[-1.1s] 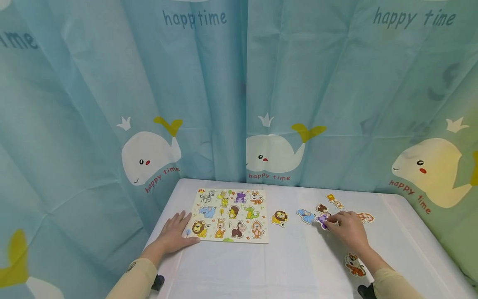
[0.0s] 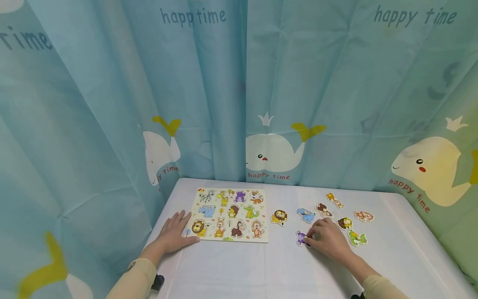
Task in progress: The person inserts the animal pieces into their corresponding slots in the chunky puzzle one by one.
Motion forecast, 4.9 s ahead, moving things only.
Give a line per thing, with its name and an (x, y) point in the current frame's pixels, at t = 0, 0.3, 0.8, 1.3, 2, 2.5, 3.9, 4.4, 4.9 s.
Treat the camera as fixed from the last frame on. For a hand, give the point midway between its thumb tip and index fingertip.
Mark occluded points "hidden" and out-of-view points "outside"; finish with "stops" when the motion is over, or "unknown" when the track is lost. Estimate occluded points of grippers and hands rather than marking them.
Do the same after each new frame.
purple hippo puzzle piece: (302, 238) (302, 239) (304, 238) (304, 238) (304, 238) (301, 228) (265, 204) (252, 201) (241, 198)
right hand: (307, 242) (307, 241) (306, 238) (307, 240) (306, 240) (304, 230) (267, 205) (254, 202) (246, 201)

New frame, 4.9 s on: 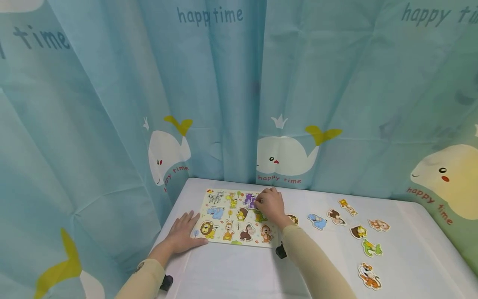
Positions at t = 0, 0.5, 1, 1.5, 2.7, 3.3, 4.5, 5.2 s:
right hand: (256, 204) (253, 202) (252, 200) (251, 200) (250, 199) (255, 194) (284, 204) (320, 208)

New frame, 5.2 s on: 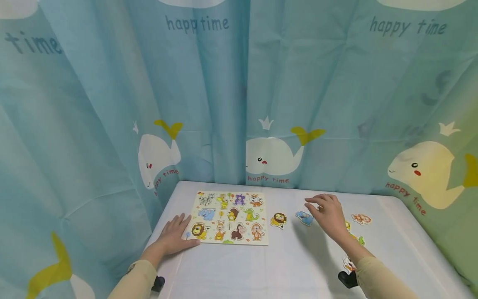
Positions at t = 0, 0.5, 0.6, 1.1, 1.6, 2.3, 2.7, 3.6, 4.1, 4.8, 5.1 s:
orange tiger puzzle piece: (349, 265) (349, 265) (349, 265) (349, 265) (349, 265) (352, 265) (351, 265) (352, 265) (351, 264) (350, 262) (344, 255)
right hand: (306, 204) (333, 210) (336, 215) (338, 243) (349, 258) (353, 267) (354, 269) (354, 269) (354, 268) (354, 266) (348, 259)

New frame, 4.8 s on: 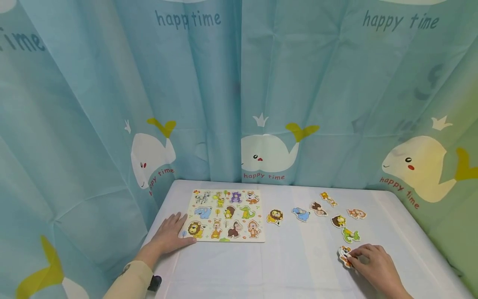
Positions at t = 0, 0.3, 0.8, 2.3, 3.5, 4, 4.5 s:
orange tiger puzzle piece: (346, 257) (340, 251) (323, 234) (282, 203) (263, 199) (254, 198) (252, 198)
right hand: (350, 261) (344, 254) (325, 237) (284, 207) (264, 200) (256, 201) (254, 198)

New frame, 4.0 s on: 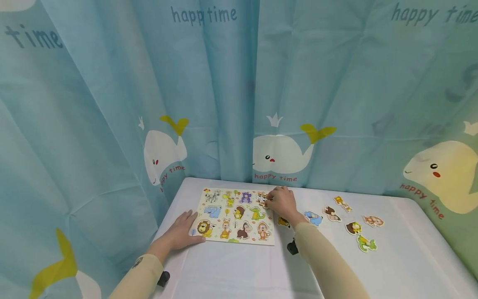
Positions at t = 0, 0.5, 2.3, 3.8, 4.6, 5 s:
right hand: (267, 202) (264, 199) (263, 201) (282, 196) (312, 203) (317, 211)

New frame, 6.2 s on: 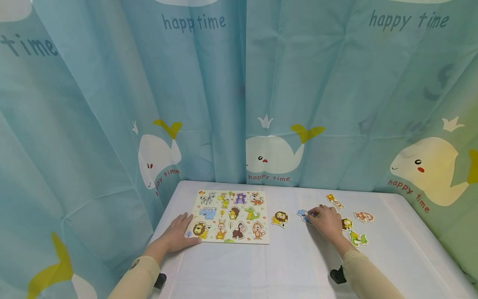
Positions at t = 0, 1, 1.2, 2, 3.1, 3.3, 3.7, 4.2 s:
blue elephant puzzle piece: (305, 215) (304, 215) (304, 215) (303, 215) (274, 208) (264, 206) (244, 205) (228, 209)
right hand: (308, 217) (307, 216) (307, 216) (307, 216) (275, 208) (265, 206) (246, 206) (229, 208)

